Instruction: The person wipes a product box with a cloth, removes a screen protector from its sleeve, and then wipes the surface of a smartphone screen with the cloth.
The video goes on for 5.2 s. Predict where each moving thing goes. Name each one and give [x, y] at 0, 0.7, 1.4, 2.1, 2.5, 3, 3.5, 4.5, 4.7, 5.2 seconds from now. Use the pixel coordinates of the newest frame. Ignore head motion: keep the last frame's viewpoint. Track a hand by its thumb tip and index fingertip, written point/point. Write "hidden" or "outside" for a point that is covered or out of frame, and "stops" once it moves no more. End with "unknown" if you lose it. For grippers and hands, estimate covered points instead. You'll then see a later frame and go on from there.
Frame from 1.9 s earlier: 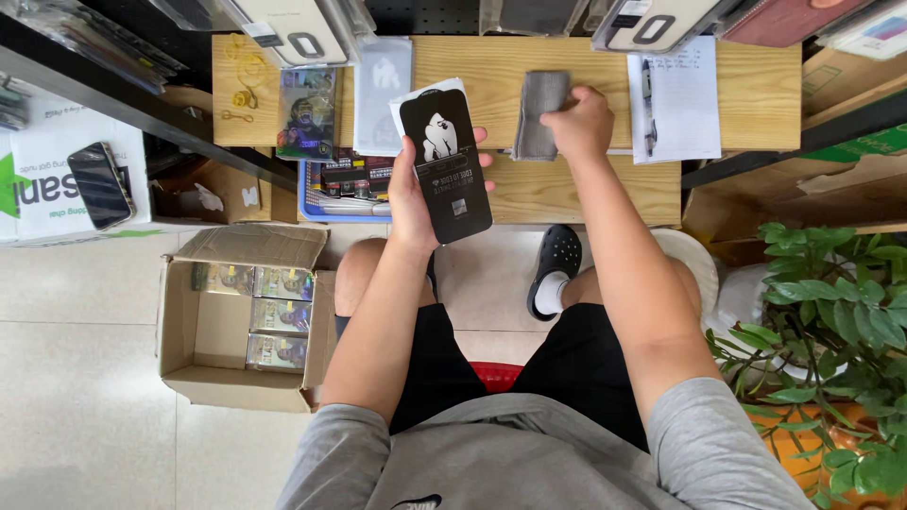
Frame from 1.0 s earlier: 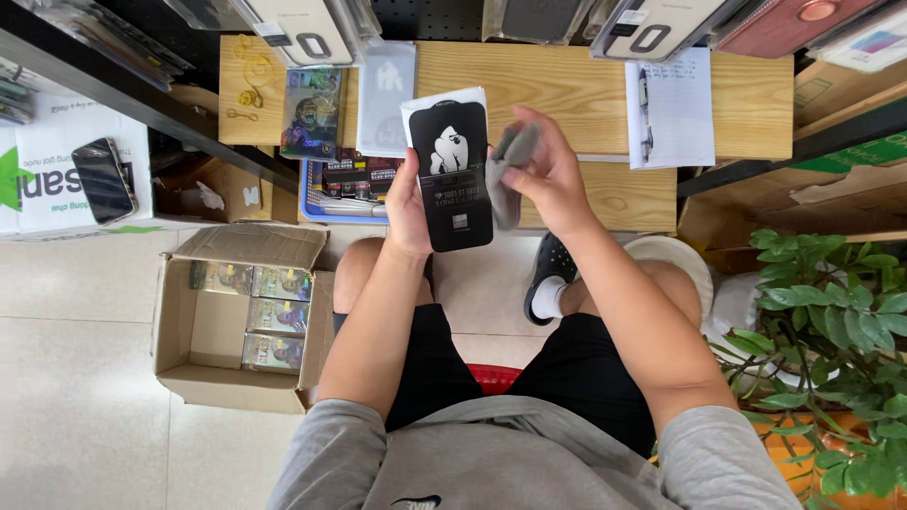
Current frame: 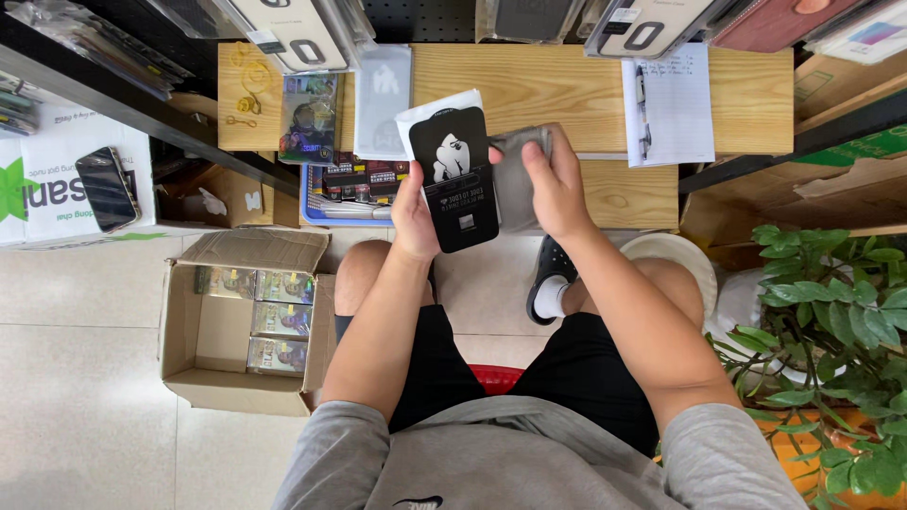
grey cleaning cloth: [517, 178] [523, 188] [574, 150] [485, 186] [487, 246] [539, 157] [481, 212] [543, 151] [513, 165] [486, 196]
black screen protector with gorilla print: [455, 178] [459, 175] [473, 188] [471, 173] [436, 164] [502, 204] [452, 171] [504, 203] [503, 218] [463, 179]
white protective sleeve: [444, 147] [450, 144] [472, 158] [463, 142] [420, 134] [486, 169] [430, 142] [487, 170] [492, 168] [442, 147]
left hand: [414, 149]/[481, 136] [422, 145]/[482, 136] [432, 145]/[511, 159] [434, 147]/[489, 146] [391, 133]/[457, 120] [490, 170]/[509, 162] [422, 147]/[468, 132] [489, 178]/[503, 156] [496, 176]/[509, 157] [426, 147]/[485, 137]
right hand: [519, 138]/[518, 146] [542, 150]/[538, 160] [592, 134]/[593, 132] [470, 209]/[453, 199] [503, 227]/[503, 217] [539, 144]/[558, 149] [477, 198]/[499, 204] [541, 140]/[554, 155] [518, 156]/[530, 166] [501, 191]/[504, 205]

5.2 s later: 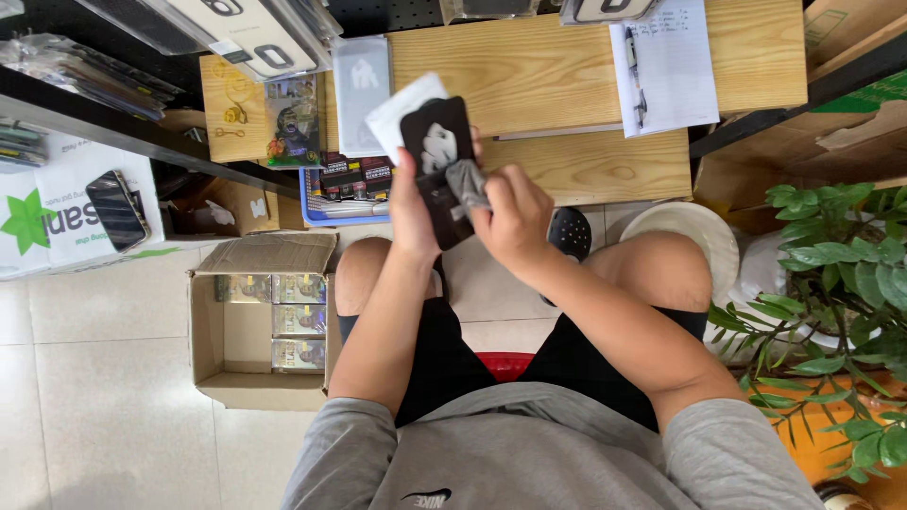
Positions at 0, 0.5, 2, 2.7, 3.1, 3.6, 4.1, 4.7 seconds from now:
grey cleaning cloth: [468, 187] [467, 185] [480, 240] [497, 142] [464, 191] [466, 219] [475, 164] [471, 135]
black screen protector with gorilla print: [444, 171] [434, 169] [418, 172] [482, 205] [439, 161] [398, 146] [458, 166] [464, 188]
white protective sleeve: [418, 142] [407, 140] [395, 137] [463, 159] [416, 133] [369, 124] [428, 137] [434, 148]
left hand: [401, 144]/[462, 126] [390, 141]/[445, 123] [367, 141]/[435, 121] [457, 168]/[484, 160] [394, 144]/[458, 118] [348, 132]/[400, 87] [425, 140]/[466, 125] [433, 158]/[470, 135]
right hand: [482, 181]/[488, 195] [474, 181]/[487, 194] [485, 226]/[486, 221] [466, 175]/[461, 161] [444, 234]/[431, 231] [486, 216]/[474, 207] [450, 188]/[439, 171] [483, 154]/[461, 130]

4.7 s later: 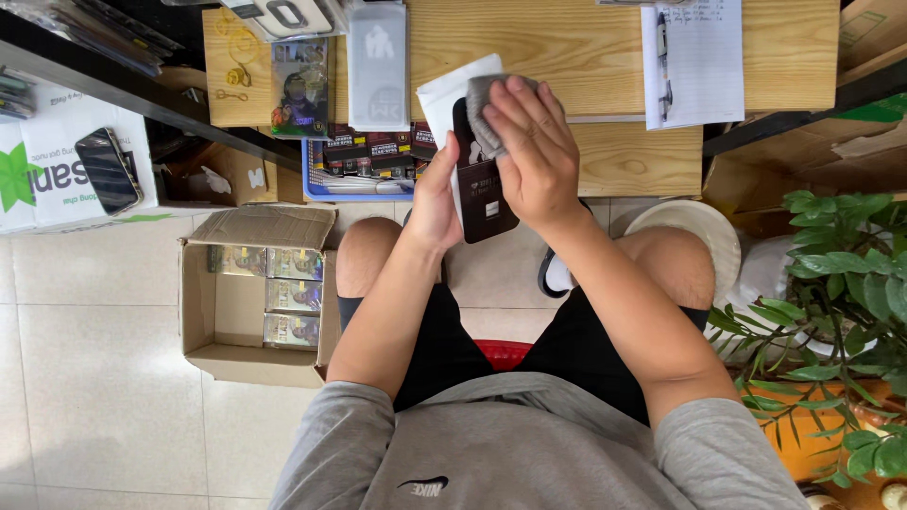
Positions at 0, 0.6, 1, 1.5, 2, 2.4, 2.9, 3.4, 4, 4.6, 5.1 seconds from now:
grey cleaning cloth: [496, 113] [500, 131] [482, 161] [505, 206] [521, 145] [507, 136] [518, 137] [493, 181] [521, 117] [516, 134] [546, 114]
black screen protector with gorilla print: [482, 170] [480, 164] [454, 138] [409, 117] [485, 154] [503, 188] [481, 157] [432, 130] [496, 168] [491, 158] [505, 171]
white protective sleeve: [453, 125] [451, 124] [422, 105] [369, 88] [450, 120] [482, 135] [447, 125] [393, 103] [472, 132] [459, 122] [477, 136]
left hand: [452, 136]/[492, 113] [448, 134]/[480, 130] [406, 114]/[470, 100] [362, 97]/[409, 58] [454, 130]/[495, 108] [483, 141]/[509, 136] [449, 122]/[488, 108] [387, 108]/[444, 77] [473, 136]/[495, 126] [463, 125]/[498, 117] [483, 135]/[507, 129]
right hand: [507, 135]/[486, 108] [470, 172]/[453, 147] [458, 212]/[437, 201] [515, 173]/[509, 177] [520, 124]/[538, 127] [507, 128]/[527, 123] [515, 129]/[532, 130] [489, 166]/[506, 166] [517, 111]/[530, 107] [516, 127]/[528, 125] [546, 95]/[556, 95]

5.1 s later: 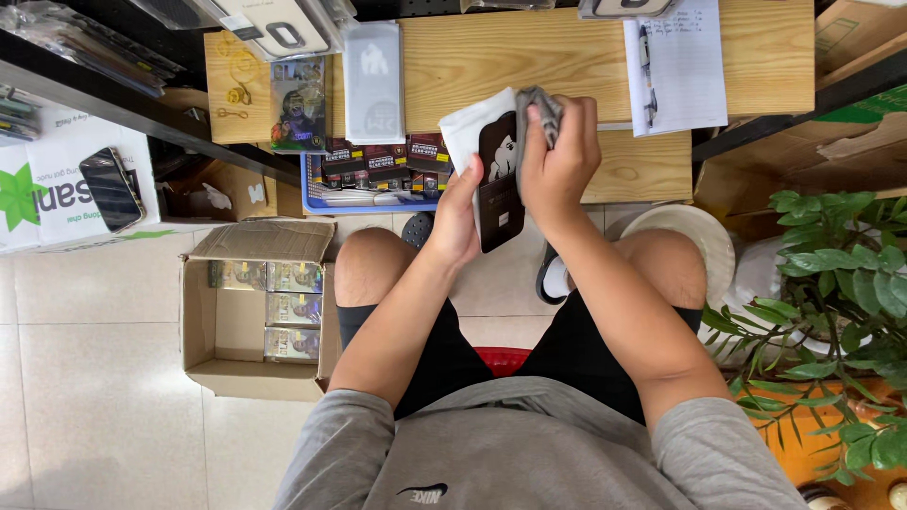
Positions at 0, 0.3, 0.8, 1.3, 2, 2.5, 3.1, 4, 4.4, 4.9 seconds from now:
grey cleaning cloth: [536, 125] [519, 138] [538, 126] [480, 183] [476, 146] [444, 239] [493, 127] [521, 168] [536, 176] [487, 202]
black screen protector with gorilla print: [499, 180] [500, 190] [498, 175] [437, 147] [485, 177] [419, 140] [471, 172] [410, 142] [431, 154] [441, 141]
white protective sleeve: [471, 147] [477, 150] [464, 145] [403, 121] [453, 142] [386, 111] [448, 131] [383, 115] [409, 121] [405, 118]
left hand: [477, 146]/[499, 140] [484, 151]/[499, 145] [468, 150]/[486, 141] [396, 126]/[451, 107] [459, 146]/[488, 141] [373, 117]/[435, 87] [456, 139]/[478, 136] [357, 117]/[423, 85] [380, 117]/[450, 102] [408, 119]/[441, 91]
right hand: [535, 107]/[545, 107] [517, 126]/[528, 124] [538, 110]/[547, 116] [477, 176]/[490, 174] [482, 146]/[476, 133] [452, 224]/[438, 219] [469, 152]/[462, 131] [535, 156]/[531, 155] [549, 152]/[545, 151] [448, 217]/[483, 144]

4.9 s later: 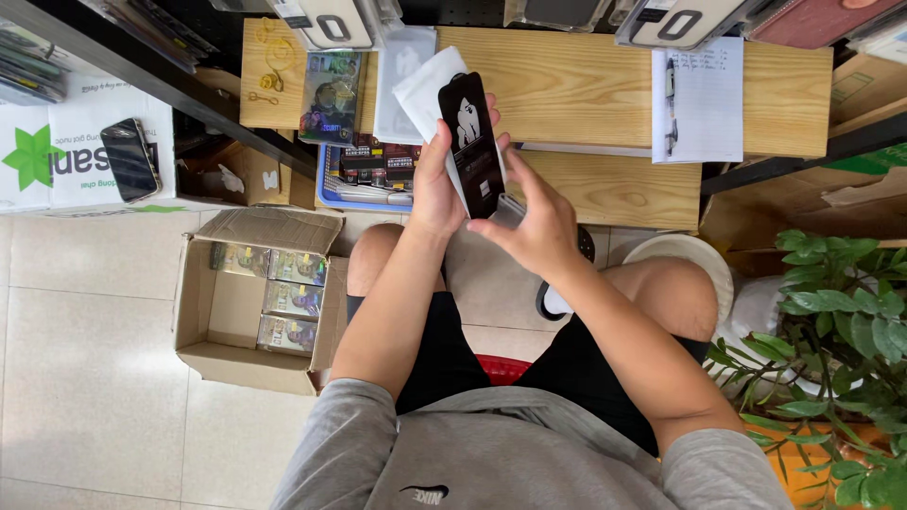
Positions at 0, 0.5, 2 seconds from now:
grey cleaning cloth: [510, 210] [527, 243] [508, 273]
black screen protector with gorilla print: [472, 146] [494, 136] [481, 159]
left hand: [444, 122]/[477, 99] [437, 116]/[458, 99] [424, 113]/[491, 97]
right hand: [470, 221]/[511, 153] [508, 204]/[505, 152] [538, 214]/[461, 208]

